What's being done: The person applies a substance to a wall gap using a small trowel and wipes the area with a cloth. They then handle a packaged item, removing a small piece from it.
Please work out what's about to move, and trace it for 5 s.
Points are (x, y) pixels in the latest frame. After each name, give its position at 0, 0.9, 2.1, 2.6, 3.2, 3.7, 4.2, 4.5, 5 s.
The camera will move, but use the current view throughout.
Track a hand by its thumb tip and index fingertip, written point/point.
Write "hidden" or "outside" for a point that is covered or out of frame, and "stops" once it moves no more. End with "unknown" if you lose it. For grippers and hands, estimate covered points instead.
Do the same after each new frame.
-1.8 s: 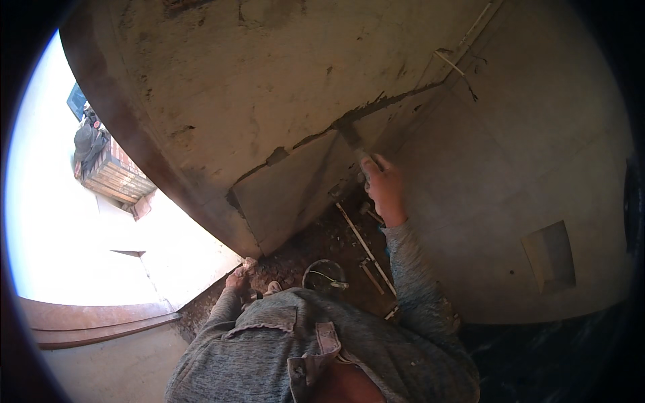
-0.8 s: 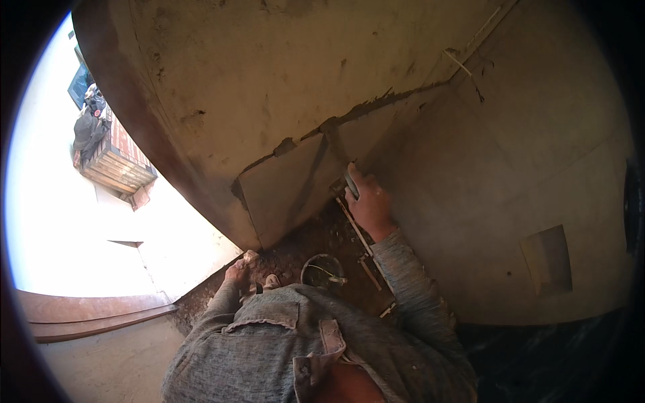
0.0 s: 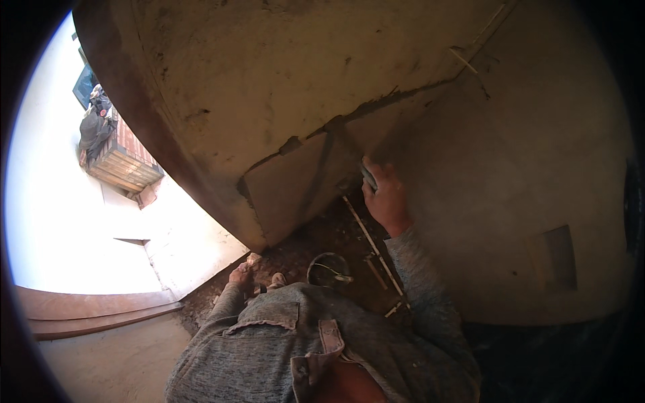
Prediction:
small narrow trowel: (354, 152) (368, 144) (320, 165) (315, 172) (327, 142) (319, 152) (346, 172) (366, 160) (407, 142)
pink and yellow checked cloth: (252, 264) (250, 263) (248, 264) (252, 259) (250, 260) (243, 268) (252, 254) (251, 264) (233, 258)
left hand: (253, 266)/(249, 267) (253, 267)/(247, 269) (249, 263)/(246, 266) (253, 262)/(244, 266) (250, 263)/(241, 267) (244, 271)/(238, 272) (252, 257)/(242, 262) (252, 267)/(243, 267) (237, 253)/(231, 260)
right hand: (367, 182)/(367, 157) (367, 159)/(374, 158) (317, 189)/(329, 172) (314, 200)/(323, 184) (318, 165)/(337, 150) (311, 174)/(325, 156) (344, 195)/(353, 182) (371, 183)/(371, 176) (412, 157)/(413, 156)

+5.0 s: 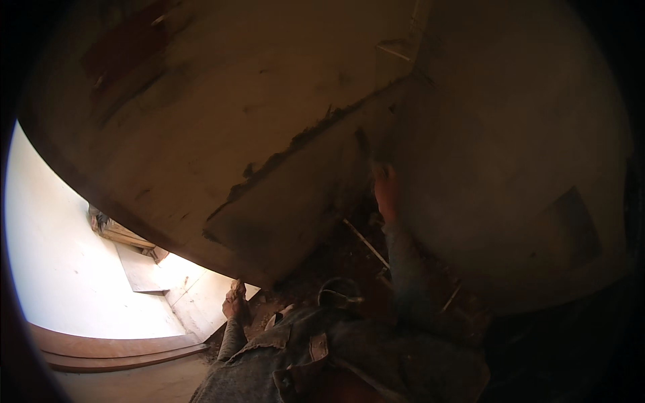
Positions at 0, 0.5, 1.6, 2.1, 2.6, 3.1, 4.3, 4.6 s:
small narrow trowel: (369, 154) (379, 128) (366, 121) (326, 155) (285, 189) (261, 214) (257, 230) (255, 230)
pink and yellow checked cloth: (239, 293) (228, 287) (234, 312) (234, 295) stops
left hand: (241, 288)/(239, 295) (225, 284)/(222, 282) (237, 308)/(235, 307) (238, 296)/(235, 296) (236, 301)/(235, 301) (238, 298)/(238, 298) (237, 306)/(236, 304) (240, 304)/(236, 301)
right hand: (376, 168)/(380, 167) (380, 138)/(389, 136) (365, 123)/(373, 123) (332, 167)/(345, 162) (292, 202)/(299, 203) (266, 232)/(274, 232) (270, 259)/(263, 233) (280, 262)/(265, 234)

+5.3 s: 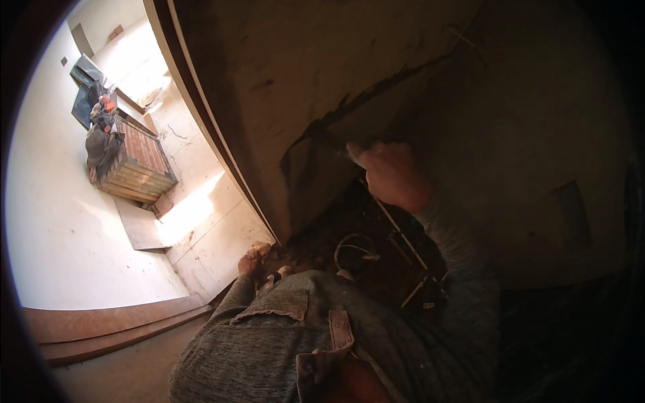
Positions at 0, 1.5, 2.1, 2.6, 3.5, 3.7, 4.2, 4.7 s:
small narrow trowel: (340, 148) (369, 142) (334, 163) (317, 176) (331, 165) (331, 166) (337, 159) (331, 168)
left hand: (262, 252)/(254, 259) (260, 259)/(251, 263) (258, 265)/(252, 264) (261, 261)/(254, 265) (256, 267)/(250, 270) (259, 269)/(251, 270) (256, 264)/(252, 263) (252, 264)/(252, 261)
right hand: (372, 167)/(353, 143) (375, 163)/(373, 143) (339, 182)/(338, 185) (321, 209)/(328, 178) (355, 191)/(349, 160) (358, 192)/(347, 163) (360, 188)/(357, 156) (346, 197)/(345, 166)

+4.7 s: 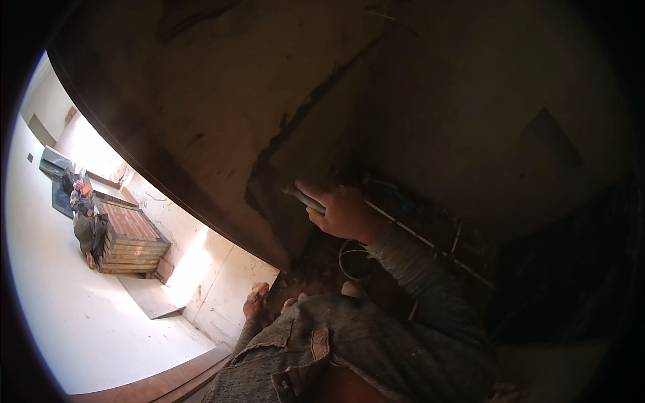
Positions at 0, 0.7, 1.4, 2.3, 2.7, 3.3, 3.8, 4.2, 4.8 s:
small narrow trowel: (288, 189) (379, 217) (372, 266) (350, 265) (347, 262) (362, 271) (380, 246) (356, 185) (290, 197)
pink and yellow checked cloth: (261, 294) (266, 297) (274, 295) (264, 301) (262, 304) (270, 298) (281, 292) (275, 280) (256, 288)
left hand: (260, 299)/(259, 296) (266, 292)/(259, 303) (271, 292)/(263, 290) (263, 302)/(260, 295) (260, 305)/(259, 298) (268, 300)/(263, 298) (280, 293)/(276, 290) (279, 279)/(272, 284) (258, 290)/(254, 294)
right hand: (312, 211)/(301, 182) (383, 233)/(382, 230) (381, 275)/(378, 276) (347, 261)/(353, 263) (348, 258)/(348, 261) (368, 276)/(366, 278) (391, 254)/(387, 254) (378, 193)/(362, 193) (296, 213)/(294, 200)

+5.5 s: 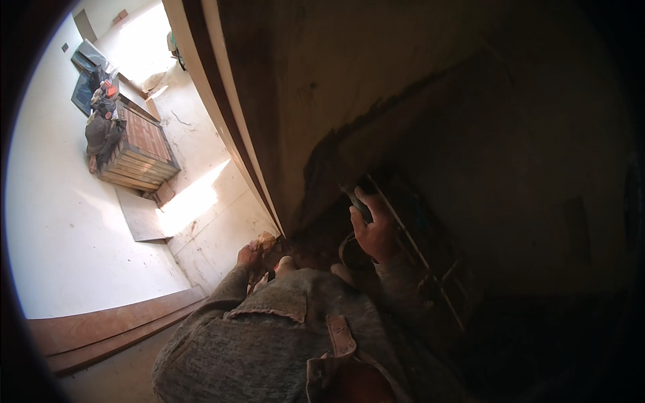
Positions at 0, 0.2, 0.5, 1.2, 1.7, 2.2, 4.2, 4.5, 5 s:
small narrow trowel: (348, 189) (350, 190) (378, 178) (346, 184) (347, 202) (345, 206) (354, 185) (377, 177) (369, 191)
pink and yellow checked cloth: (265, 244) (267, 246) (263, 245) (258, 244) (252, 246) (246, 248) (280, 215) stops
left hand: (264, 246)/(253, 251) (263, 249)/(253, 252) (260, 250)/(252, 253) (257, 250)/(249, 250) (254, 253)/(249, 252) (245, 255)/(239, 256) (288, 221)/(274, 211) (288, 219)/(273, 209) (288, 214)/(273, 205)
right hand: (354, 209)/(358, 192) (362, 210)/(364, 192) (383, 203)/(385, 187) (356, 212)/(355, 199) (348, 220)/(352, 203) (348, 223)/(351, 206) (346, 192)/(363, 177) (377, 181)/(378, 175) (374, 206)/(379, 194)

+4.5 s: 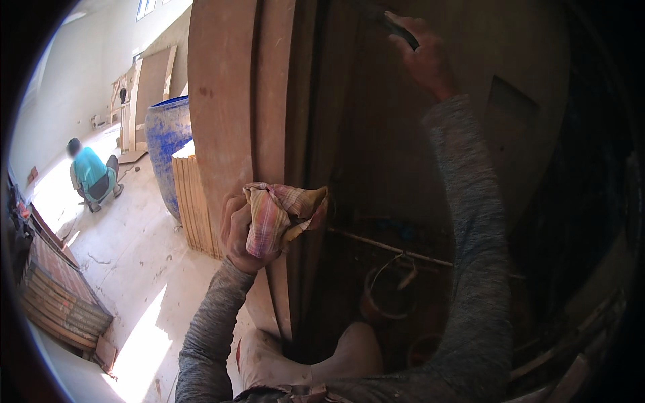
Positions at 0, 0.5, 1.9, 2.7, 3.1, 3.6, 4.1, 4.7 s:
small narrow trowel: (389, 24) (399, 10) (366, 59) (397, 12) (378, 14) (381, 8) (368, 52) (358, 112)
pink and yellow checked cloth: (280, 215) (277, 215) (279, 213) (278, 213) (279, 213) (277, 213) (277, 211) (207, 243)
left hand: (296, 227)/(262, 201) (289, 224)/(258, 200) (292, 219)/(258, 201) (291, 218)/(259, 198) (289, 217)/(258, 198) (289, 219)/(257, 200) (285, 218)/(258, 197) (199, 241)/(182, 221)
right hand: (391, 35)/(390, 12) (416, 11)/outside (382, 80)/(378, 58) (409, 26)/(408, 12) (388, 23)/(387, 14) (389, 14)/(385, 14) (387, 69)/(384, 61) (375, 134)/(369, 121)

